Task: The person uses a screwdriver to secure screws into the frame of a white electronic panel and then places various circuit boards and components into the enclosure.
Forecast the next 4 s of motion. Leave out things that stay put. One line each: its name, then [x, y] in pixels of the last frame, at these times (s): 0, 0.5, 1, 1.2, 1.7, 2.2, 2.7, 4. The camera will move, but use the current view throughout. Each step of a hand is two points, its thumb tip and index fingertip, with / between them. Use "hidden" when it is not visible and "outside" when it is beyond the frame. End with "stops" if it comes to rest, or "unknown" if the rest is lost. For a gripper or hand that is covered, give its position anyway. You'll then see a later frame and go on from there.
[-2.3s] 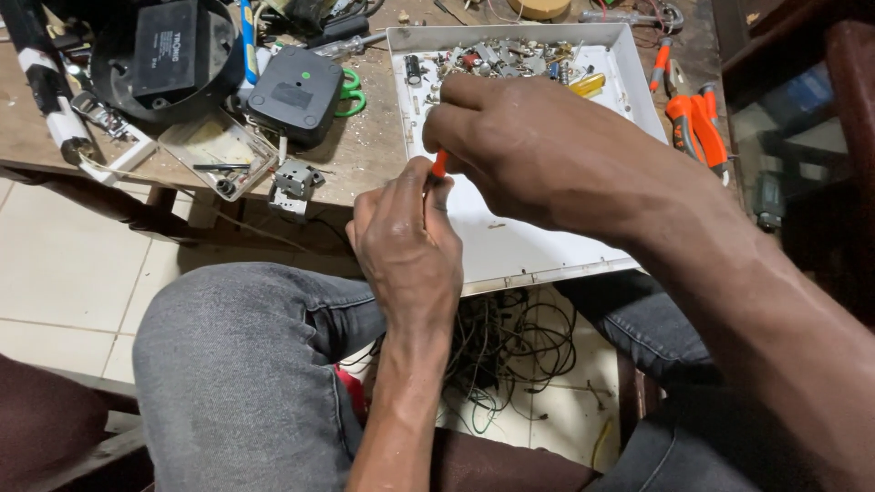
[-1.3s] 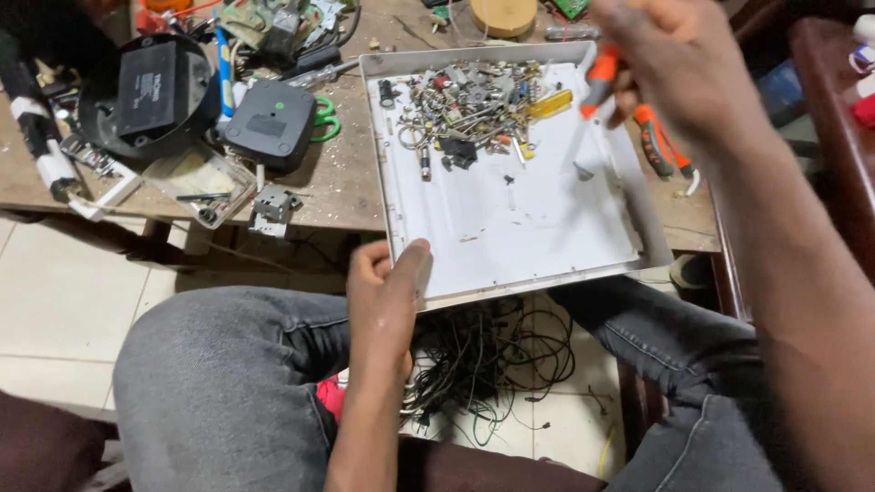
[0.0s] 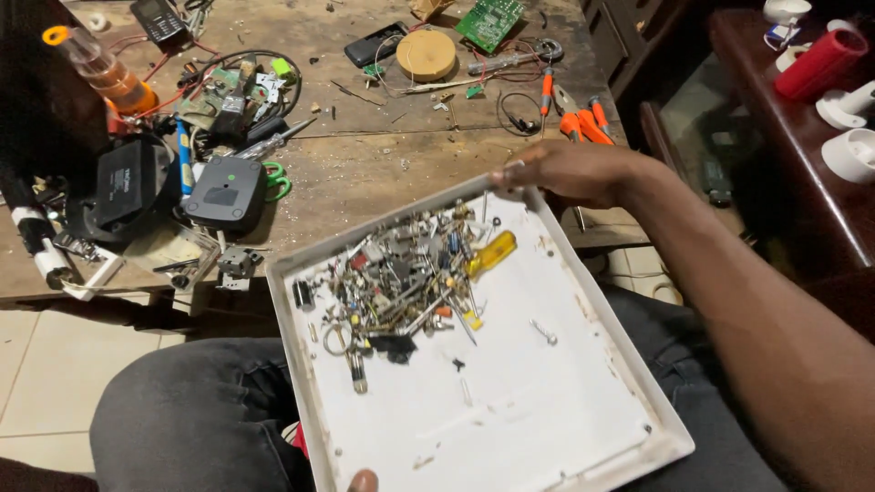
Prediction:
white square panel enclosure: [468, 358] [471, 378] [444, 303] [448, 266] [455, 237] [434, 205] [445, 188] [423, 185]
right hand: [505, 172]/[505, 195] [518, 213]/[515, 218] [615, 112]/[600, 121] [610, 125]/[601, 133] [537, 160]/[570, 178] [531, 176]/[555, 189] [578, 183]/[567, 189] [537, 178]/[558, 179]

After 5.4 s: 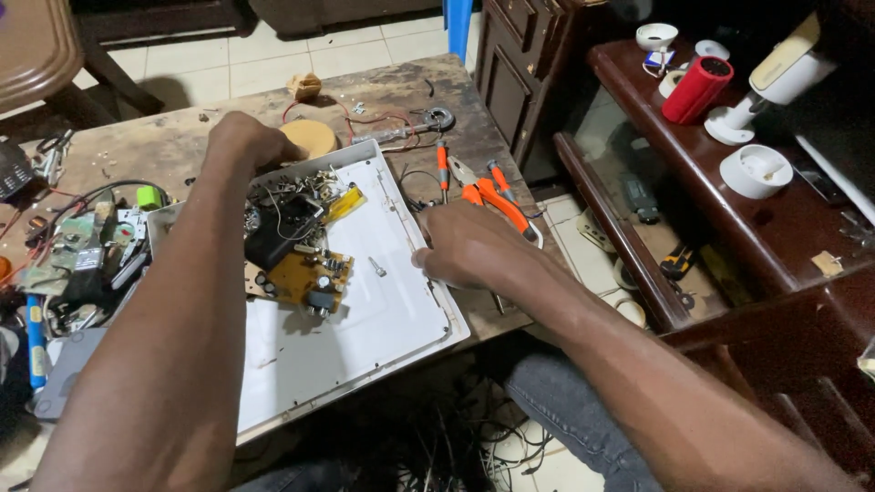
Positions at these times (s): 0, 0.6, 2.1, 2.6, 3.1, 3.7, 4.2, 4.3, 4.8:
white square panel enclosure: [308, 280] [306, 276] [306, 276] [306, 276] [306, 276] [267, 260] [264, 269] [266, 268] [303, 292]
round tan disc: [308, 139] [441, 223] hidden hidden hidden hidden hidden hidden hidden
thin black wire with earpiece: [421, 191] [421, 191] [421, 191] [421, 191] [421, 191] [421, 191] [315, 145] [294, 186] [285, 302]
left hand: [299, 160]/[270, 148] [318, 230]/[298, 178] unknown
right hand: [418, 251]/[432, 255] [460, 225]/[469, 220] [340, 339]/[356, 328] [348, 343]/[362, 330] [432, 162]/[429, 167] [402, 180]/[406, 163] [336, 123]/[340, 127] [319, 100]/[333, 109] [385, 126]/[367, 99]

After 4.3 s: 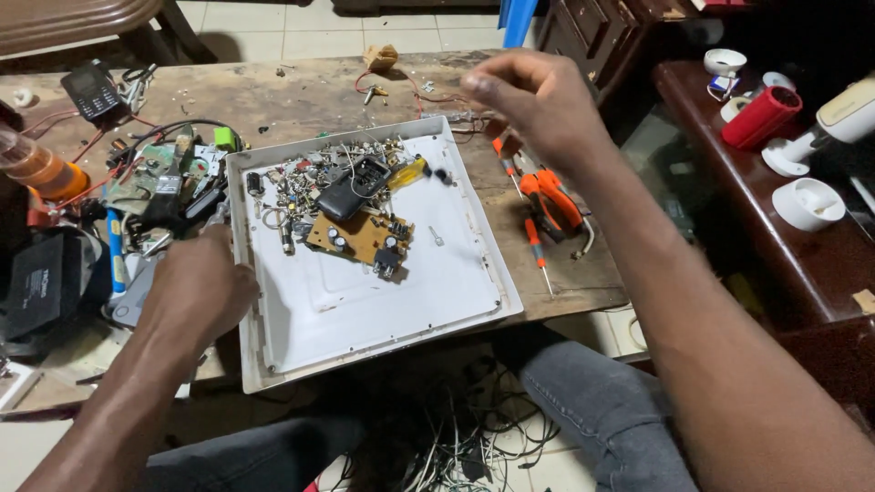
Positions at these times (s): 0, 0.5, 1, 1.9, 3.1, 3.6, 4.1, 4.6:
white square panel enclosure: [366, 250] [395, 279] [401, 292] [381, 295] [436, 293] [437, 292] [437, 296] [437, 299]
thin black wire with earpiece: [440, 172] [494, 342] stops
white LED strip with red wires: hidden [445, 101] [451, 79] outside [400, 274] stops
clear-handled tester screwdriver: [468, 118] [468, 118] [473, 41] [459, 1] [316, 201] [304, 200] stops
small green switch board: hidden [325, 132] [325, 132] [325, 132] [325, 132] [323, 151] [358, 263] [361, 325]
left hand: [233, 278]/[239, 258] [264, 298]/[248, 260] [260, 302]/[260, 288] [363, 143]/[399, 147] [321, 228]/[298, 231] [316, 227]/[294, 237] [305, 235]/[297, 234] [290, 231]/[298, 234]
right hand: [466, 86]/[468, 96] [479, 120]/[464, 91] [480, 64]/[478, 61] outside [375, 106]/[403, 107] [360, 161]/[351, 156] [404, 146]/[397, 135] [417, 146]/[420, 140]

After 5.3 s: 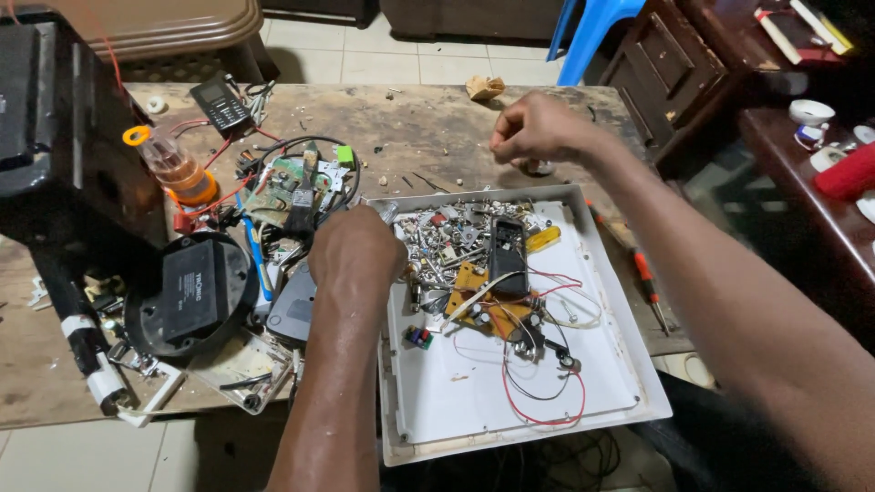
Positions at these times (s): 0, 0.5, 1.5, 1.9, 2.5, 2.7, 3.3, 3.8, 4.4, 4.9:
white square panel enclosure: [513, 321] [512, 317] [515, 325] [522, 329] [532, 322] [536, 327] [527, 324] [536, 330] [525, 329] [535, 330]
clear-handled tester screwdriver: [387, 212] [393, 212] [395, 212] [509, 191] [404, 209] [406, 211] hidden hidden hidden hidden
dark grey ring magnet: [541, 168] [543, 160] [546, 148] [541, 220] [540, 262] stops
crumpled brown paper scrap: [484, 87] [484, 87] [484, 87] [484, 87] [484, 87] [496, 83] [532, 22] hidden hidden hidden
left hand: [380, 253]/[374, 253] [391, 252]/[377, 247] [393, 247]/[385, 247] [523, 219]/[524, 222] [419, 253]/[385, 237] [412, 254]/[383, 239] [422, 247]/[377, 225] [408, 256]/[377, 245] [388, 270]/[386, 257] [401, 257]/[396, 265]
right hand: [502, 169]/[500, 165] [455, 155]/[456, 160] [551, 147]/[523, 133] [559, 202]/[521, 211] [525, 109]/[516, 92] [491, 105]/[488, 80] [525, 99]/[541, 75] [519, 124]/[519, 137] [415, 92]/[406, 98] [444, 132]/[442, 128]

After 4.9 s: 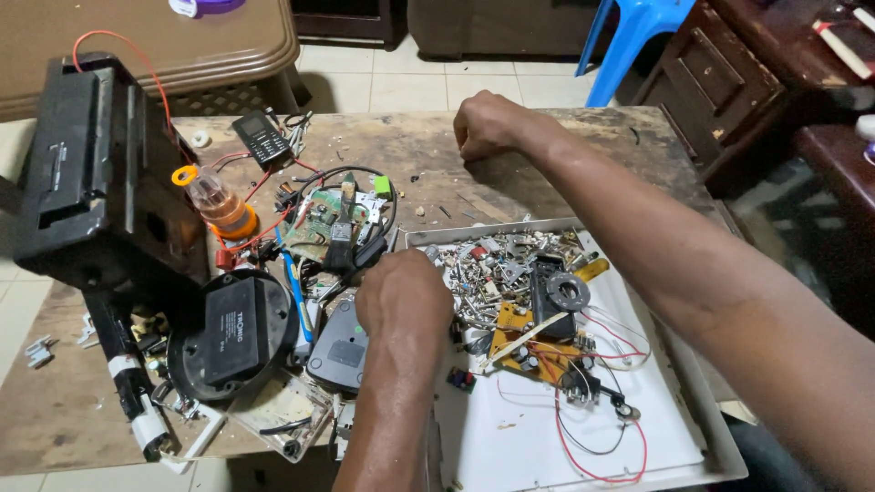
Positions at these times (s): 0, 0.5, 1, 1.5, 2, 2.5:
white square panel enclosure: [561, 362] [572, 364] [566, 364] [545, 355] [546, 346] [557, 202]
clear-handled tester screwdriver: hidden [437, 258] [442, 260] [436, 268] [432, 266] [439, 187]
orange-handled pliers: hidden hidden hidden [720, 256] [775, 262] [775, 262]
left hand: [420, 286]/[415, 293] [417, 287]/[419, 295] [422, 291]/[418, 291] [425, 300]/[410, 304] [432, 302]/[414, 299] [458, 231]/[455, 244]
right hand: [464, 155]/[462, 151] [484, 157]/[480, 155] [503, 220]/[503, 222] [667, 255]/[692, 223] [666, 317]/[674, 333] [646, 142]/[644, 146]

